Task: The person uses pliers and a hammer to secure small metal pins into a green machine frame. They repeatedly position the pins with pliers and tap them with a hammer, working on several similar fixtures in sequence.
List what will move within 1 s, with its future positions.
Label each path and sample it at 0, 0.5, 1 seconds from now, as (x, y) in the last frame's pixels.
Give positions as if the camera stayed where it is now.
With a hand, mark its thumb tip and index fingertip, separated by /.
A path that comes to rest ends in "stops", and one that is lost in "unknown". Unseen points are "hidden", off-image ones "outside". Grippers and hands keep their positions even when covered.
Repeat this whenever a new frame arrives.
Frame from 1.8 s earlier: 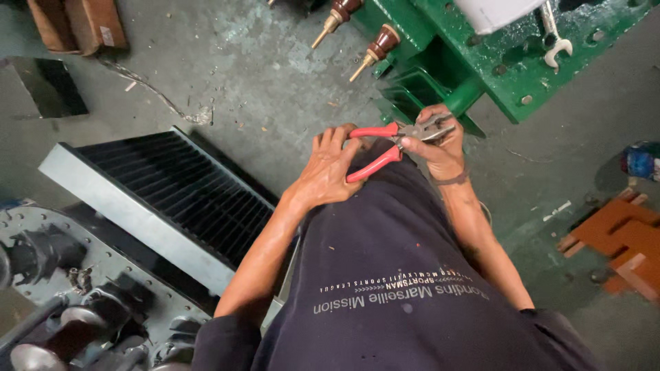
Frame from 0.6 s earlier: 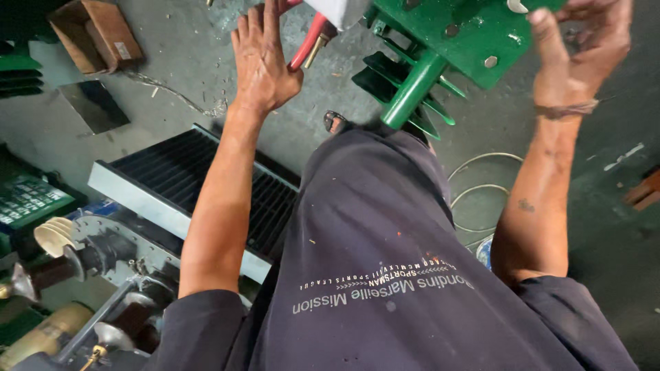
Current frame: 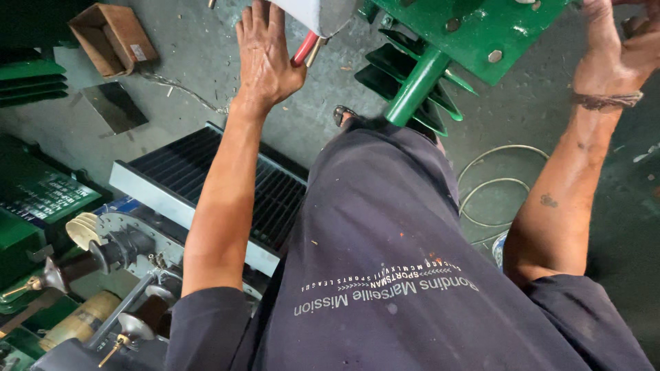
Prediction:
red-handled pliers: (306, 41) (284, 27) (298, 9)
left hand: (295, 60)/outside (268, 20)/(272, 5) (286, 4)/outside

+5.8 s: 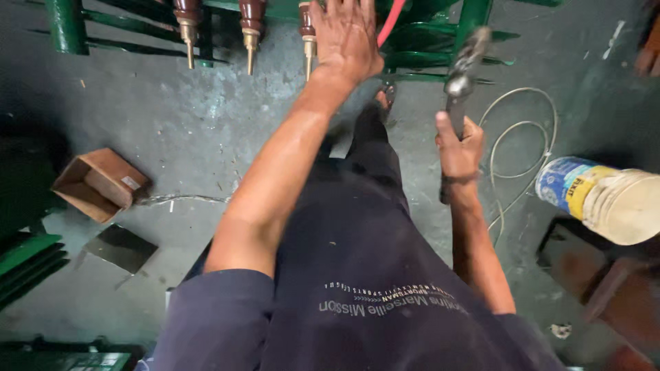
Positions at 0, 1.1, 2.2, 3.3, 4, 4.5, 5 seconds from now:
red-handled pliers: (390, 19) (372, 5) outside outside outside (434, 60) (431, 44)
metal ball-peen hammer: (456, 111) outside outside outside (511, 17) (586, 32) (571, 52)
left hand: (368, 42)/outside (383, 64)/outside (409, 41)/outside (398, 42)/outside (362, 2)/outside (423, 86)/(413, 83) (417, 69)/(407, 59)
right hand: (442, 114)/(445, 137) outside outside outside (484, 24)/(507, 34) (563, 28)/(576, 46) (554, 49)/(561, 67)

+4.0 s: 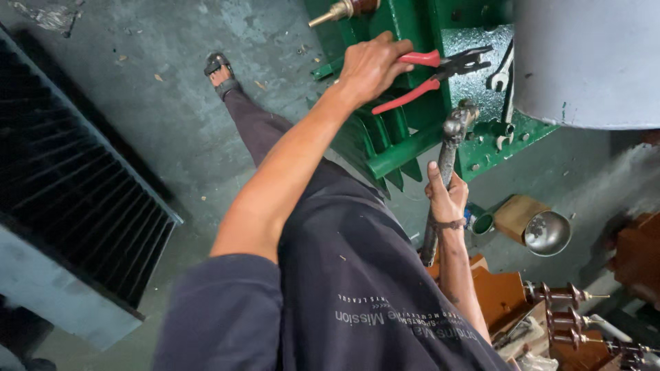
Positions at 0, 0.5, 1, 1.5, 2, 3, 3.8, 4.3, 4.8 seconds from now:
red-handled pliers: (433, 73) (395, 151) (403, 142) (391, 136) (364, 138) stops
metal ball-peen hammer: (443, 177) (452, 223) (438, 226) (456, 186) (477, 147) (488, 145) (491, 151) (485, 143) (494, 145)
left hand: (410, 68)/(407, 52) (370, 157)/(365, 148) (376, 144)/(376, 132) (372, 140)/(369, 112) (402, 115)/(397, 99) (458, 72)/(461, 63) (455, 68)/(464, 50) (461, 58)/(465, 56) (460, 68)/(463, 66)
right hand: (433, 165)/(431, 184) (449, 210)/(441, 226) (436, 216)/(426, 229) (458, 175)/(444, 192) (496, 125)/(468, 148) (494, 117)/(475, 132) (502, 109)/(478, 136) (508, 109)/(490, 121) (493, 114)/(478, 143)

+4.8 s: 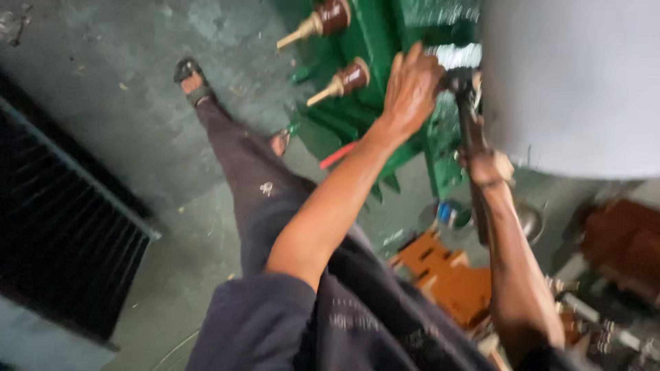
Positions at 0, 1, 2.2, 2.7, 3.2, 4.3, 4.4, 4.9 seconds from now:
metal ball-peen hammer: (473, 153) (464, 154) (434, 152) (431, 173) (416, 262) (452, 176) (450, 173) (459, 179)
small metal bolt-like pin: hidden (441, 78) hidden hidden hidden (349, 154) (347, 154) (380, 148)
left hand: (439, 81)/(441, 79) (437, 78)/(446, 61) (417, 167)/(434, 188) (423, 176)/(422, 193) (406, 147)/(417, 141) (350, 144)/(355, 134) (345, 150)/(349, 139) (380, 152)/(383, 143)
right hand: (472, 123)/(458, 150) (484, 122)/(458, 144) (468, 116)/(439, 134) (435, 144)/(419, 164) (398, 240)/(400, 254) (435, 173)/(455, 168) (434, 173)/(455, 167) (456, 171)/(472, 172)

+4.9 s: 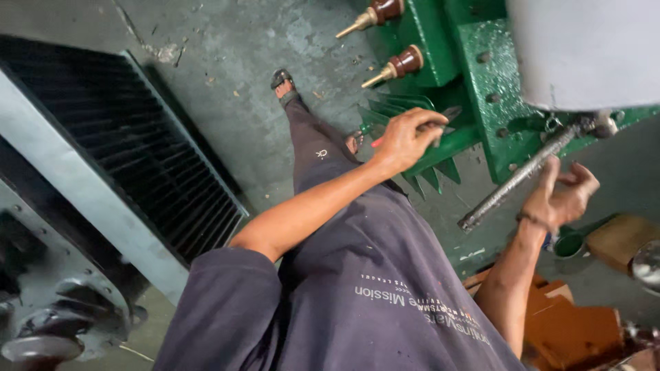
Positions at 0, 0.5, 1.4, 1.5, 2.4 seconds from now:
red-handled pliers: (418, 128) (418, 128) (425, 123) (424, 132) (491, 108)
small metal bolt-like pin: (438, 127) (455, 152) (476, 138) (490, 161) (480, 178)
left hand: (438, 132)/(443, 123) (458, 147)/(455, 132) (420, 145)/(422, 124) (404, 159)/(424, 122) (475, 155)/(482, 138)
right hand: (534, 158)/(558, 161) (458, 157)/(462, 155) (483, 151)/(468, 151) (492, 174)/(477, 168) (481, 190)/(473, 181)

